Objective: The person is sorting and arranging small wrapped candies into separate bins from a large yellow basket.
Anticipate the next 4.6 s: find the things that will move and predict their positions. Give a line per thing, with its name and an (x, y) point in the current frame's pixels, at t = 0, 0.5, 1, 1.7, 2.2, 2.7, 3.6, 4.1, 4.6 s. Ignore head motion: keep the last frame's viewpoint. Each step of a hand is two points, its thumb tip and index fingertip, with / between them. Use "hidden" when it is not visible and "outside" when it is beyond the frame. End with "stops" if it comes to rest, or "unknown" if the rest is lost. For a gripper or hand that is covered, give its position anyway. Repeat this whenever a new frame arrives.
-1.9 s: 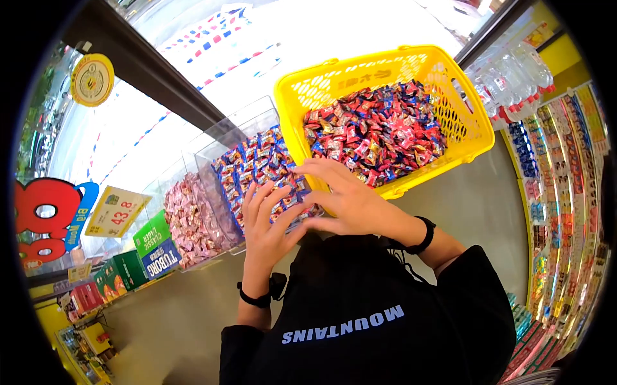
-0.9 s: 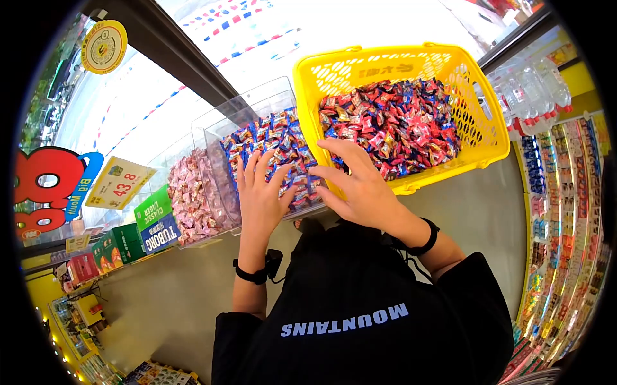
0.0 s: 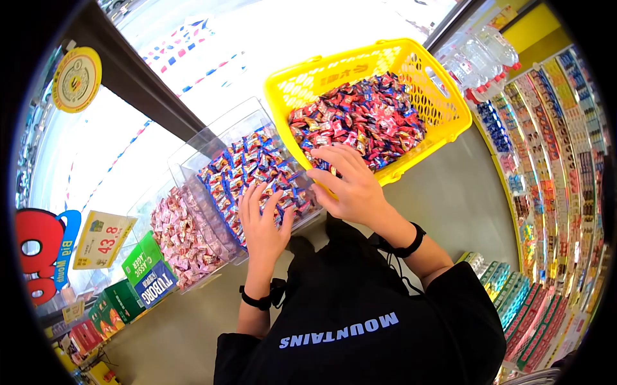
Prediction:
blue and red wrapped candy: hidden hidden hidden hidden hidden (418, 121) (404, 179) (301, 241) (244, 233)
left hand: (288, 209)/(279, 194) (313, 182)/(304, 162) (354, 153)/(348, 136) (356, 151)/(352, 134) (354, 150)/(350, 134) (384, 156)/(382, 135) (404, 189)/(398, 173) (296, 247)/(284, 239) (222, 241)/(208, 223)
right hand: (318, 185)/(312, 172) (351, 208)/(344, 180) (423, 111)/(415, 99) (368, 108)/(362, 102) (409, 108)/(406, 105) (432, 128)/(432, 121) (417, 172)/(418, 170) (315, 239)/(301, 230) (258, 231)/(247, 217)

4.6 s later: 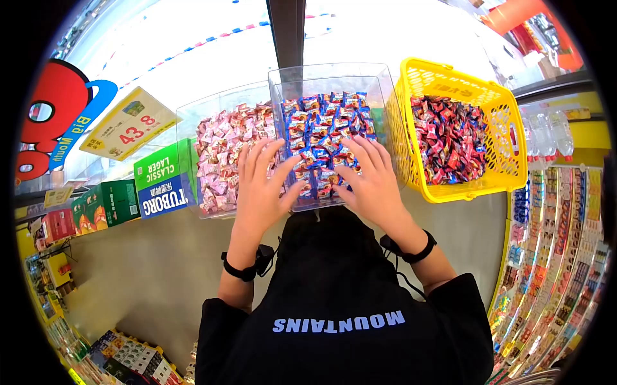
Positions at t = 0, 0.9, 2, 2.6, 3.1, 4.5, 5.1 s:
blue and red wrapped candy: hidden hidden hidden hidden (489, 151) (393, 214) (331, 204)
left hand: (297, 182)/(297, 156) (315, 188)/(309, 142) (457, 179)/(459, 137) (455, 181)/(461, 150) (451, 179)/(459, 156) (381, 216)/(386, 203) (323, 203)/(316, 200)
right hand: (339, 188)/(339, 169) (354, 194)/(352, 177) (500, 170)/(504, 157) (458, 127)/(453, 124) (487, 157)/(493, 148) (405, 217)/(409, 211) (343, 207)/(343, 198)

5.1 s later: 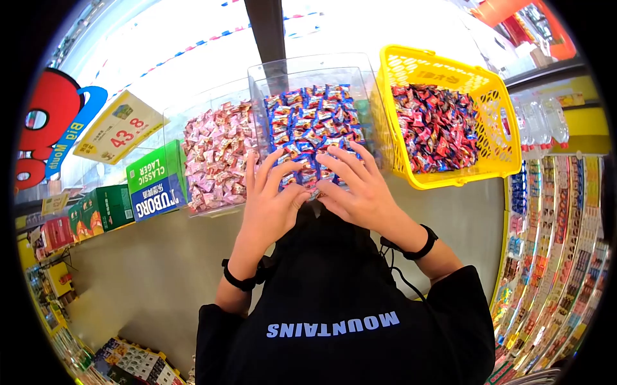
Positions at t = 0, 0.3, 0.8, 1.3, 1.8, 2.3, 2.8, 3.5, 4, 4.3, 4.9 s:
blue and red wrapped candy: hidden hidden hidden hidden hidden hidden hidden (471, 175) (470, 172) (463, 177) (351, 135)
left hand: (305, 194)/(297, 191) (281, 188)/(278, 169) (289, 180)/(294, 166) (376, 174)/(388, 160) (443, 171)/(451, 149) (439, 167)/(440, 140) (438, 166)/(439, 144) (457, 178)/(463, 171) (463, 178)/(470, 166) (459, 184)/(459, 173) (349, 141)/(343, 134)
right hand: (325, 197)/(324, 187) (325, 174)/(324, 164) (335, 173)/(331, 154) (425, 187)/(428, 168) (475, 170)/(481, 155) (495, 172)/(497, 161) (420, 168)/(407, 153) (476, 183)/(482, 170) (472, 173)/(479, 166) (466, 177)/(471, 170) (437, 157)/(444, 141)

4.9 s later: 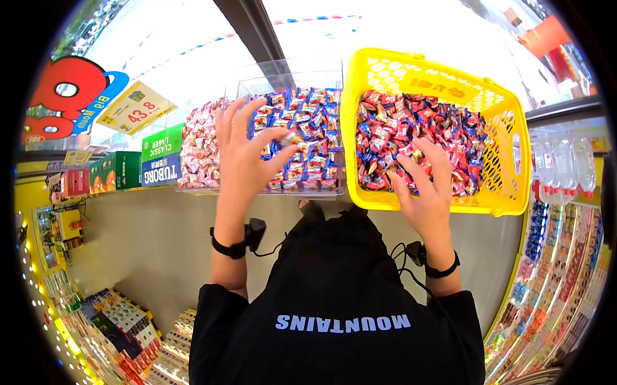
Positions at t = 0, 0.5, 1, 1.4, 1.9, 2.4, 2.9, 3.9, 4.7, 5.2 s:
blue and red wrapped candy: hidden hidden hidden hidden hidden (452, 136) (420, 193) (386, 191) hidden hidden
left hand: (290, 146)/(282, 138) (296, 172)/(295, 156) (346, 165)/(345, 163) (404, 178)/(409, 167) (406, 181)/(409, 165) (405, 183)/(412, 165) (400, 188)/(410, 182) (373, 197)/(383, 184) (254, 156)/(247, 146) (247, 154)/(243, 135)
right hand: (394, 175)/(402, 157) (400, 171)/(402, 161) (401, 184)/(405, 170) (455, 193)/(460, 180) (462, 147)/(457, 129) (452, 148)/(446, 129) (425, 225)/(412, 202) (389, 196)/(398, 188) (396, 185)/(399, 172) (395, 183)/(399, 172)

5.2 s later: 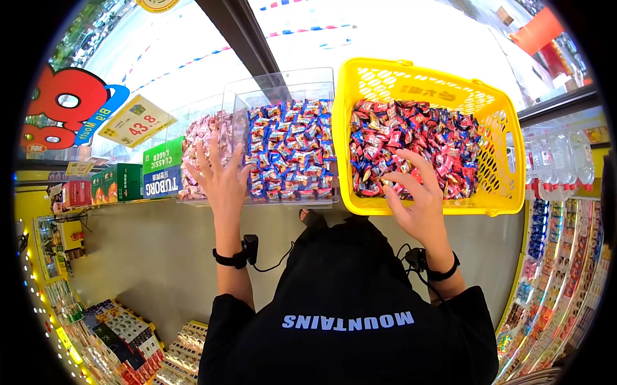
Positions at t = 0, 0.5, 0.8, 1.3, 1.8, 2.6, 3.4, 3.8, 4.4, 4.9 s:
blue and red wrapped candy: hidden hidden hidden hidden (442, 129) (438, 149) (379, 194) (378, 199) (352, 203) (255, 150)
left hand: (245, 166)/(241, 147) (297, 162)/(294, 136) (365, 177)/(375, 149) (388, 176)/(398, 152) (389, 181)/(397, 158) (394, 182)/(395, 158) (363, 199)/(361, 192) (365, 205)/(372, 192) (335, 207)/(343, 198) (260, 151)/(249, 144)
right hand: (387, 188)/(390, 177) (386, 188)/(392, 178) (398, 198)/(402, 185) (458, 189)/(461, 174) (445, 135)/(438, 126) (437, 154)/(442, 145) (379, 202)/(387, 190) (380, 204)/(389, 192) (351, 210)/(359, 195) (367, 197)/(369, 183)

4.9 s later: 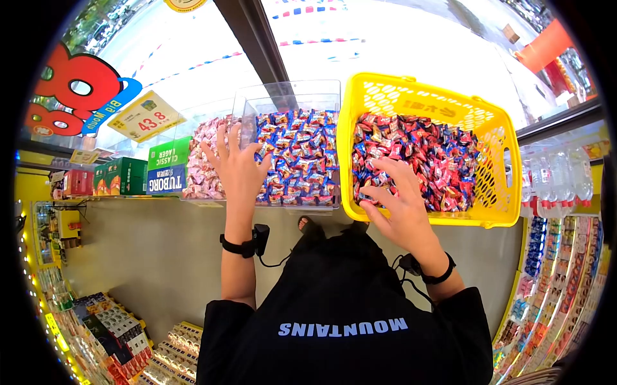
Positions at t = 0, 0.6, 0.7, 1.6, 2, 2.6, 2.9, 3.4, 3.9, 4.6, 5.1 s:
blue and red wrapped candy: hidden hidden hidden hidden hidden (392, 181) (392, 199) (369, 205) (270, 187) hidden hidden
left hand: (267, 155)/(257, 147) (305, 157)/(302, 138) (331, 164)/(331, 141) (385, 186)/(390, 162) (385, 188)/(389, 166) (381, 185)/(385, 167) (384, 206)/(387, 189) (371, 211)/(368, 196) (275, 186)/(272, 176) (318, 174)/(321, 154) (393, 200)/(403, 173)
right hand: (366, 204)/(369, 190) (391, 211)/(393, 199) (402, 208)/(406, 196) (414, 154)/(409, 136) (406, 150)/(409, 139) (405, 184)/(393, 171) (406, 197)/(400, 186) (389, 203)/(380, 193) (394, 195)/(388, 183) (393, 197)/(392, 185) (432, 200)/(440, 186)

